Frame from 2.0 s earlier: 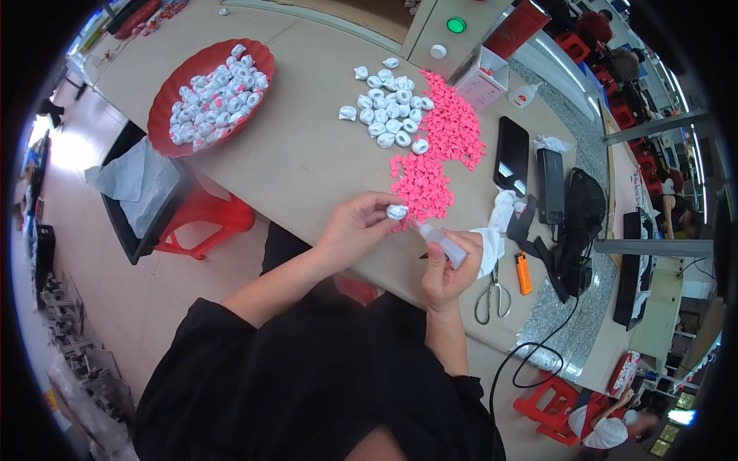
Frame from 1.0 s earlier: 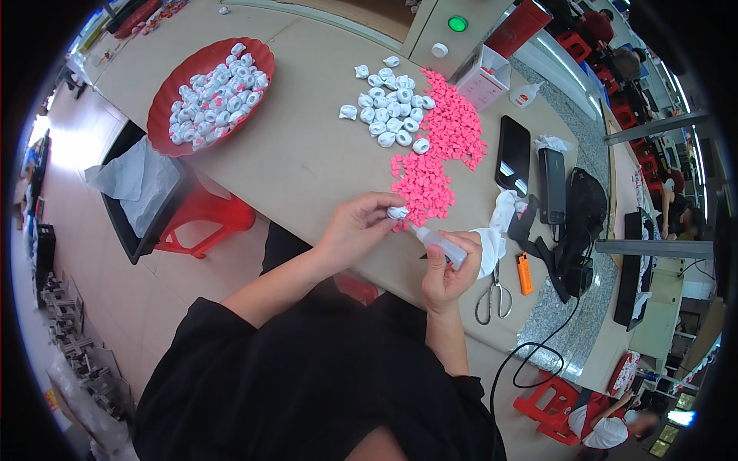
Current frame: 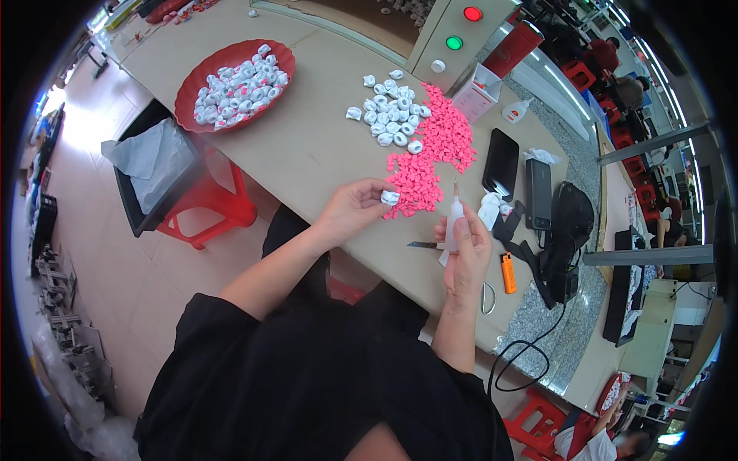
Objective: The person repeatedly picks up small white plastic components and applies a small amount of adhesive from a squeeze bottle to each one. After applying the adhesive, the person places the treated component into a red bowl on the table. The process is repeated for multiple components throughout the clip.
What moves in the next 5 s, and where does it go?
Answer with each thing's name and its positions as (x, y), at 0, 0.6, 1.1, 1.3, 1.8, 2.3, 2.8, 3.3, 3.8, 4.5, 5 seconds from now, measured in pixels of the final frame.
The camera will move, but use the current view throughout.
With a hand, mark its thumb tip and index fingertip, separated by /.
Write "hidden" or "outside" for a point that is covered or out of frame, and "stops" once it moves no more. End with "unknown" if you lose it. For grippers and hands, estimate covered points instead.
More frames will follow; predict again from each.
glue squeeze bottle: (455, 221) (429, 227) (447, 235) (438, 250) (433, 247) (428, 242) (423, 244) (421, 245) (423, 245) (452, 221) (426, 115)
white plastic component: (390, 198) (385, 188) (390, 202) (400, 227) (399, 235) (395, 226) (393, 223) (393, 224) (394, 227) hidden hidden
small pink piece: hidden hidden (422, 220) (407, 237) (402, 238) (400, 230) (397, 228) (397, 228) (399, 231) hidden hidden
left hand: (389, 208)/(395, 190) (384, 197)/(389, 178) (388, 213)/(397, 196) (396, 235)/(407, 219) (393, 241)/(406, 227) (393, 232)/(406, 222) (391, 227)/(402, 217) (392, 227)/(400, 218) (392, 229)/(401, 220) (355, 96)/(355, 83) (412, 95)/(413, 93)
right hand: (454, 221)/(454, 213) (416, 218)/(420, 214) (424, 224)/(427, 222) (408, 240)/(415, 234) (404, 240)/(413, 236) (402, 231)/(406, 223) (401, 233)/(401, 223) (402, 232)/(402, 224) (402, 233)/(402, 229) (424, 212)/(426, 198) (415, 117)/(419, 99)

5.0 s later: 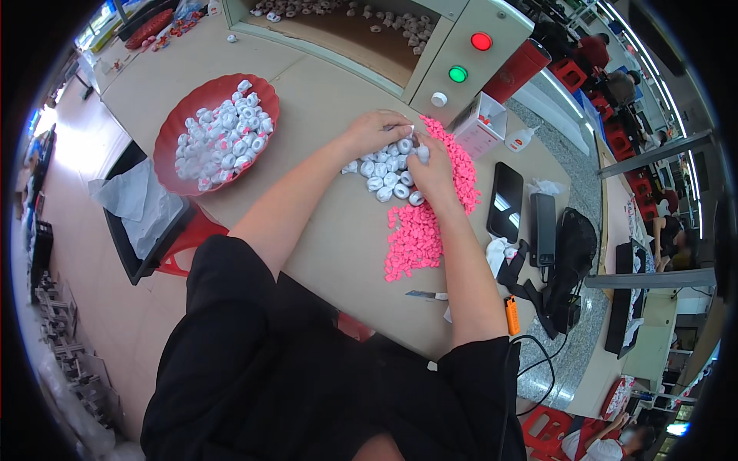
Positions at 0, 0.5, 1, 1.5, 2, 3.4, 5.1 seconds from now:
glue squeeze bottle: (423, 153) (418, 188) (457, 245) (465, 290) (443, 303) (430, 310) (429, 312)
white plastic component: (351, 167) (354, 230) (352, 237) (387, 290) (386, 286) stops
pile of white components: (390, 167) (389, 214) (389, 205) stops
left hand: (408, 132)/(408, 127) (400, 165)/(401, 150) (351, 236)/(355, 221) (388, 289)/(394, 265) (384, 286)/(390, 268) stops
right hand: (412, 157)/(415, 135) (406, 192)/(405, 169) (462, 233)/(458, 220) (466, 293)/(472, 275) (436, 305)/(449, 290) (416, 313)/(435, 300) (417, 311)/(435, 302)

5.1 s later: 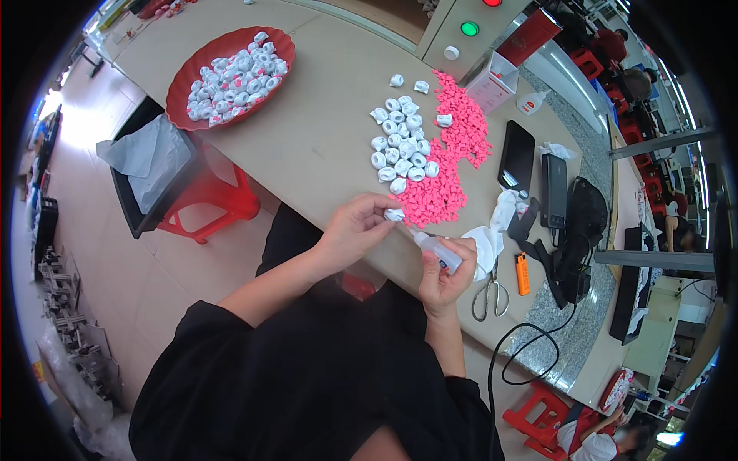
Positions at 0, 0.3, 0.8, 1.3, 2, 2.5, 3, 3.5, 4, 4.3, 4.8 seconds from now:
glue squeeze bottle: (438, 251) (437, 251) (476, 241) (455, 236) (439, 243) (435, 246) (432, 243) (424, 244) (422, 244) (435, 237) (428, 242)
small pink piece: hidden hidden hidden hidden (416, 223) (402, 230) (400, 232) (398, 223) stops
right hand: (425, 250)/(445, 241) (424, 250)/(444, 241) (464, 245)/(477, 231) (456, 235)/(456, 220) (417, 231)/(422, 225) (406, 232)/(409, 226) (403, 231)/(409, 226) (400, 231)/(404, 223) (403, 229)/(406, 224) (411, 223)/(409, 219) (406, 226)/(407, 216)

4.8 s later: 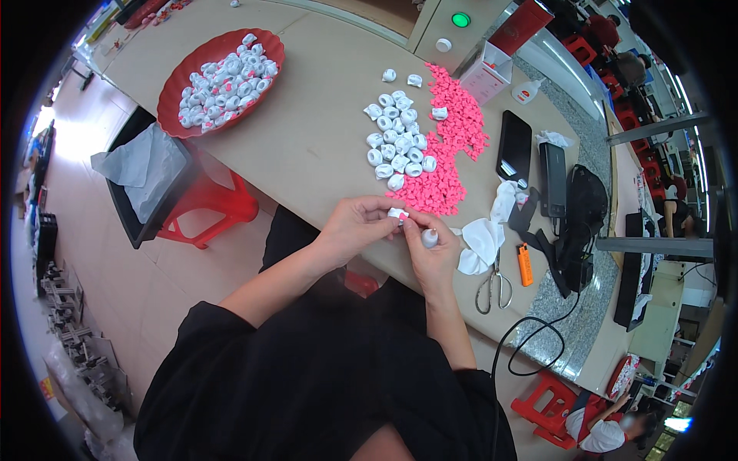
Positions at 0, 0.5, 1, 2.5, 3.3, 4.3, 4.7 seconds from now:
glue squeeze bottle: (429, 237) (422, 244) (423, 241) (468, 217) (466, 223) (444, 234) (444, 234)
white plastic component: (384, 171) (384, 171) (384, 171) (384, 171) (387, 203) (394, 210) (393, 210)
left hand: (398, 221)/(406, 207) (396, 223)/(405, 208) (396, 221)/(403, 205) (336, 141)/(339, 121) (390, 213)/(395, 184) (394, 220)/(396, 203) (394, 220)/(396, 203)
right hand: (406, 223)/(406, 212) (402, 230)/(406, 217) (402, 227)/(406, 214) (476, 215)/(474, 201) (467, 222)/(469, 209) (436, 235)/(448, 224) (435, 235)/(447, 224)

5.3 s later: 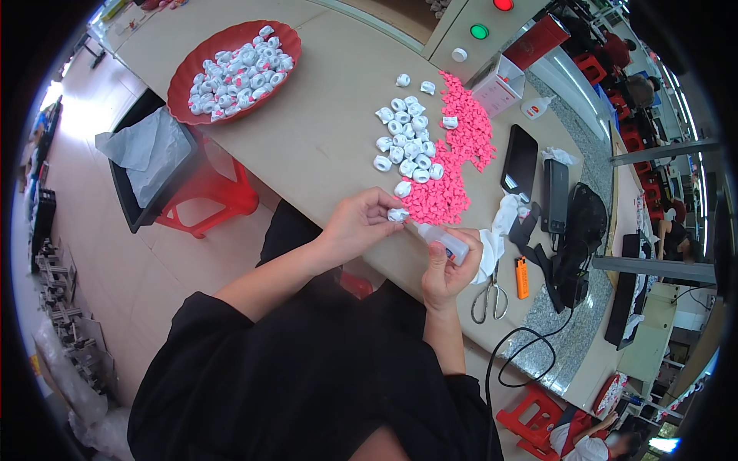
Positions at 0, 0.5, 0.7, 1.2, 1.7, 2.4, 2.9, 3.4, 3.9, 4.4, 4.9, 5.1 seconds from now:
glue squeeze bottle: (444, 242) (443, 244) (445, 245) (447, 244) (448, 244) (445, 243) (488, 236) (474, 243) (500, 241) (441, 237) (452, 257) (446, 258)
white plastic component: (398, 214) (398, 214) (398, 213) (397, 214) (397, 215) (399, 215) (389, 200) (389, 198) (391, 204) (393, 209) (407, 236) (408, 240)
white tissue: (490, 251) (490, 251) (490, 251) (490, 251) (490, 251) (490, 251) (490, 251) (490, 251) (498, 253) (495, 272) stops
left hand: (398, 225)/(399, 210) (399, 225)/(399, 210) (399, 225)/(398, 210) (398, 224)/(399, 209) (397, 224)/(400, 208) (400, 226)/(401, 209) (396, 213)/(395, 196) (392, 207)/(391, 190) (394, 215)/(395, 195) (394, 219)/(397, 200) (403, 243)/(413, 226) (402, 247)/(414, 230)
right hand: (432, 242)/(450, 232) (427, 242)/(451, 234) (428, 242)/(452, 234) (436, 242)/(452, 234) (438, 242)/(453, 234) (433, 241)/(450, 233) (474, 236)/(486, 227) (462, 242)/(475, 231) (484, 240)/(488, 234) (427, 229)/(432, 226) (422, 247)/(427, 242) (415, 251)/(423, 245)

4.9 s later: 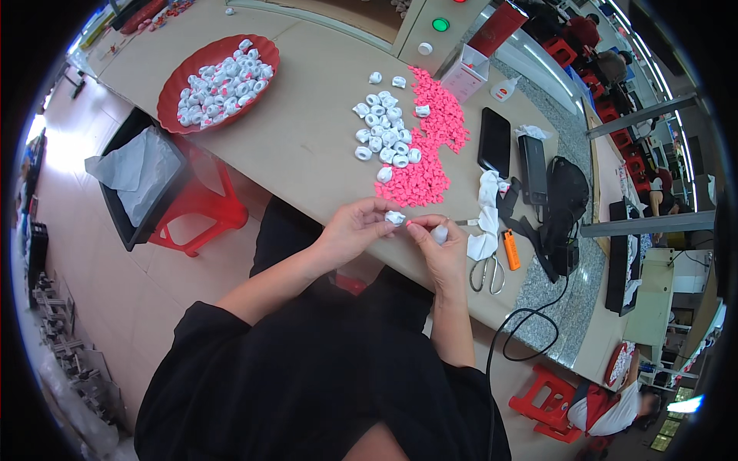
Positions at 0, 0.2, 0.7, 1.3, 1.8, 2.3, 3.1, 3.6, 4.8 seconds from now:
glue squeeze bottle: (439, 234) (434, 235) (430, 232) (420, 238) (426, 235) (427, 232) (422, 242) (432, 233) (417, 246)
small pink piece: (408, 224) (401, 229) (398, 229) (397, 220) (400, 216) (402, 214) (400, 221) (400, 211) (397, 223)
left hand: (391, 226)/(399, 209) (391, 230)/(400, 214) (387, 231)/(398, 218) (393, 220)/(400, 211) (395, 218)/(402, 208) (397, 219)/(405, 219) (393, 223)/(403, 217) (397, 212)/(398, 227) (393, 224)/(405, 217)

